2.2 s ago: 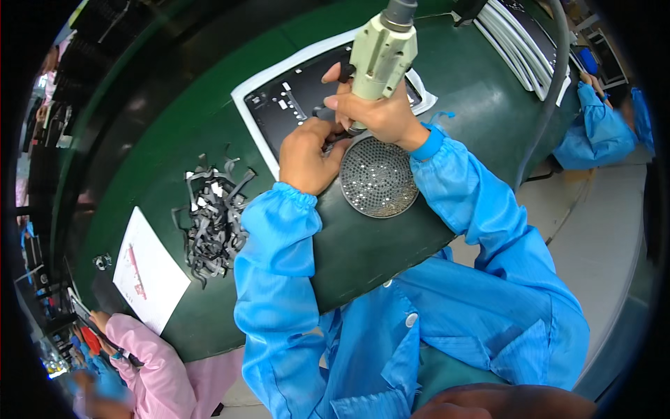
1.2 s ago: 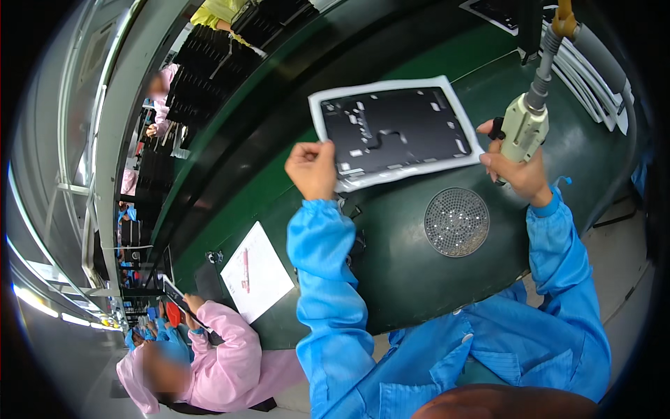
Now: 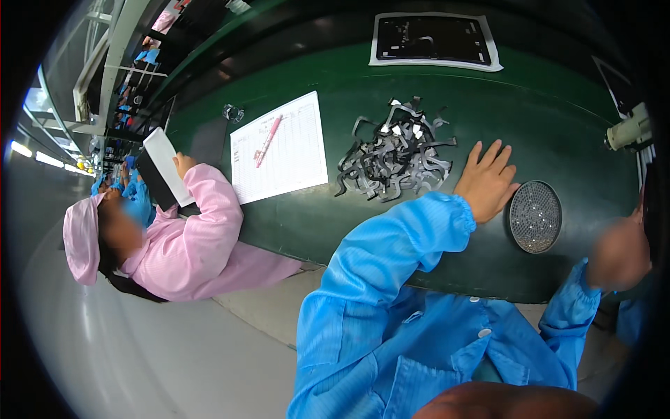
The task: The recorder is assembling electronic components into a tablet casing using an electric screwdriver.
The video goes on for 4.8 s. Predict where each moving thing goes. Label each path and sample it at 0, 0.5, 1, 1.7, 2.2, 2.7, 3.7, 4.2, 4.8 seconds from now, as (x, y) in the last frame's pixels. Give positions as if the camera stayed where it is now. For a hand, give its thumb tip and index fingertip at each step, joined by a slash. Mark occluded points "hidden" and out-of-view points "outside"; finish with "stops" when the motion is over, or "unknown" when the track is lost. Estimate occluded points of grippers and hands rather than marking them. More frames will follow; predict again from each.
black flex ribbon cable: hidden hidden hidden hidden (363, 110) (458, 146) (473, 103) (485, 112) (472, 134)
left hand: (517, 190)/(514, 171) (519, 192)/(517, 172) (517, 193)/(516, 175) (354, 120)/(344, 117) (353, 115)/(349, 115) (445, 144)/(445, 140) (467, 142)/(466, 137) (475, 159)/(470, 153) (475, 141)/(475, 140)

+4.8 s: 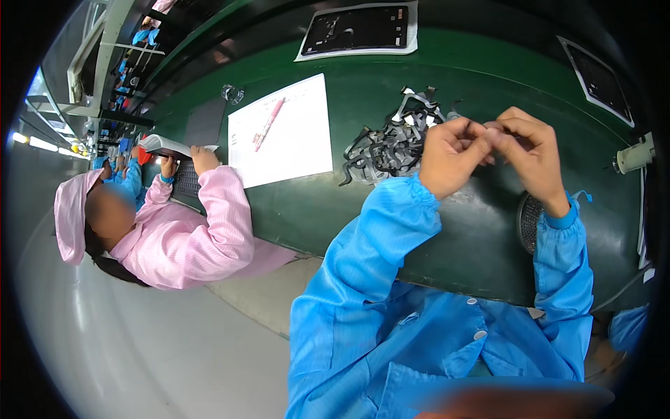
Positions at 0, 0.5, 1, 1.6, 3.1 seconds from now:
black flex ribbon cable: (490, 130) (515, 108) (517, 97) (577, 137) hidden
translucent gray cable backing strip: hidden (493, 91) (496, 60) hidden hidden
left hand: (492, 137)/(491, 136) (492, 143)/(491, 133) (488, 139)/(484, 128) (495, 166)/(494, 145) (546, 202)/(552, 157)
right hand: (494, 137)/(491, 133) (499, 123)/(506, 137) (511, 104)/(506, 108) (568, 150)/(563, 147) (585, 167)/(583, 150)

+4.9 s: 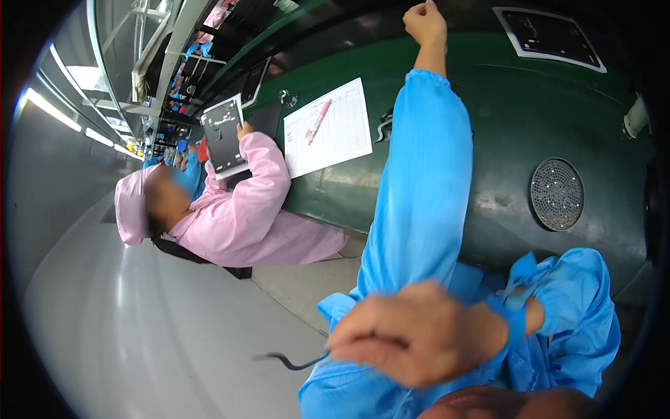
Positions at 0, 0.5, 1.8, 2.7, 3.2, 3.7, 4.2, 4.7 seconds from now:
pale green electric screwdriver: hidden hidden hidden hidden hidden (635, 140) (631, 167) (620, 164)
black tablet casing on white foam sheet: (550, 38) (550, 38) (559, 120) stops
black flex ribbon cable: (288, 362) (581, 164) (574, 120) (566, 122) (557, 119) (567, 123) stops
left hand: outside/(434, 6) (553, 94)/(549, 81) (554, 158)/(552, 153) (559, 155)/(566, 152) (556, 153)/(569, 153) (562, 160)/(574, 157) (561, 158)/(568, 157) unknown
right hand: (351, 336)/(340, 318) (589, 184)/(589, 175) (581, 151)/(580, 148) (579, 165)/(575, 158) (634, 148)/(642, 146) unknown

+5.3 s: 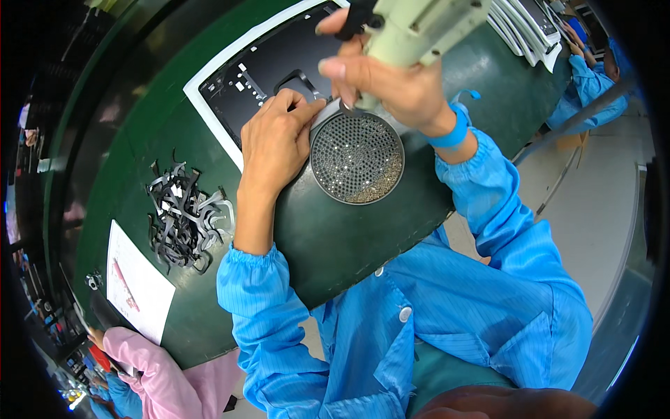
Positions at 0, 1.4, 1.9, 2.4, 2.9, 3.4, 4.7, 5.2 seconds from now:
pale green electric screwdriver: (421, 29) (436, 47) (380, 62) (357, 11) (349, 16) (344, 20) (490, 20) (457, 56)
left hand: (310, 120)/(323, 105) (311, 120)/(323, 105) (306, 120)/(323, 103) (312, 120)/(310, 98) (314, 119)/(310, 101) (313, 119)/(309, 106) (239, 134)/(214, 156) (237, 138)/(234, 143)
right hand: (322, 76)/(322, 38) (337, 96)/(334, 65) (320, 124)/(316, 95) (294, 53)/(293, 24) (286, 64)/(285, 43) (284, 71)/(283, 53) (434, 28)/(438, 2) (427, 27)/(446, 1)

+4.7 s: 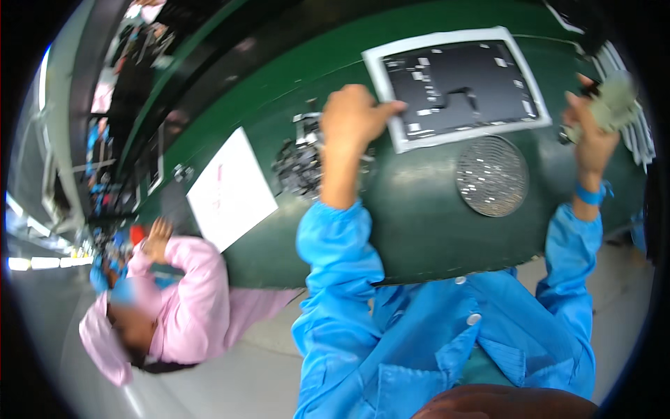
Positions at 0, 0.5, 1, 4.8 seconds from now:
pale green electric screwdriver: (610, 105) (579, 128) (578, 130) hidden
black tablet casing on white foam sheet: (459, 88) (452, 87) (444, 59) (288, 60)
black flex ribbon cable: (464, 92) (457, 92) (441, 69) hidden
left hand: (400, 112)/(370, 120) (395, 115)/(390, 117) (384, 52)/(371, 52) (451, 95)/(433, 80)
right hand: (572, 97)/(578, 76) (567, 94)/(583, 77) (564, 97)/(590, 70) unknown

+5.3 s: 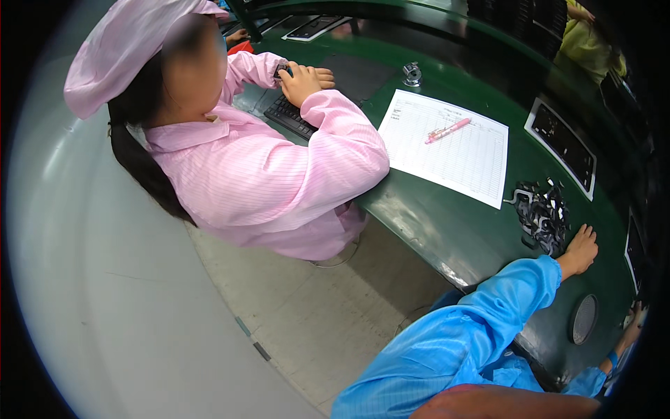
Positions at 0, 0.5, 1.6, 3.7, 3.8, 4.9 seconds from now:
left hand: (591, 264)/(593, 248) (602, 278)/(605, 261) unknown

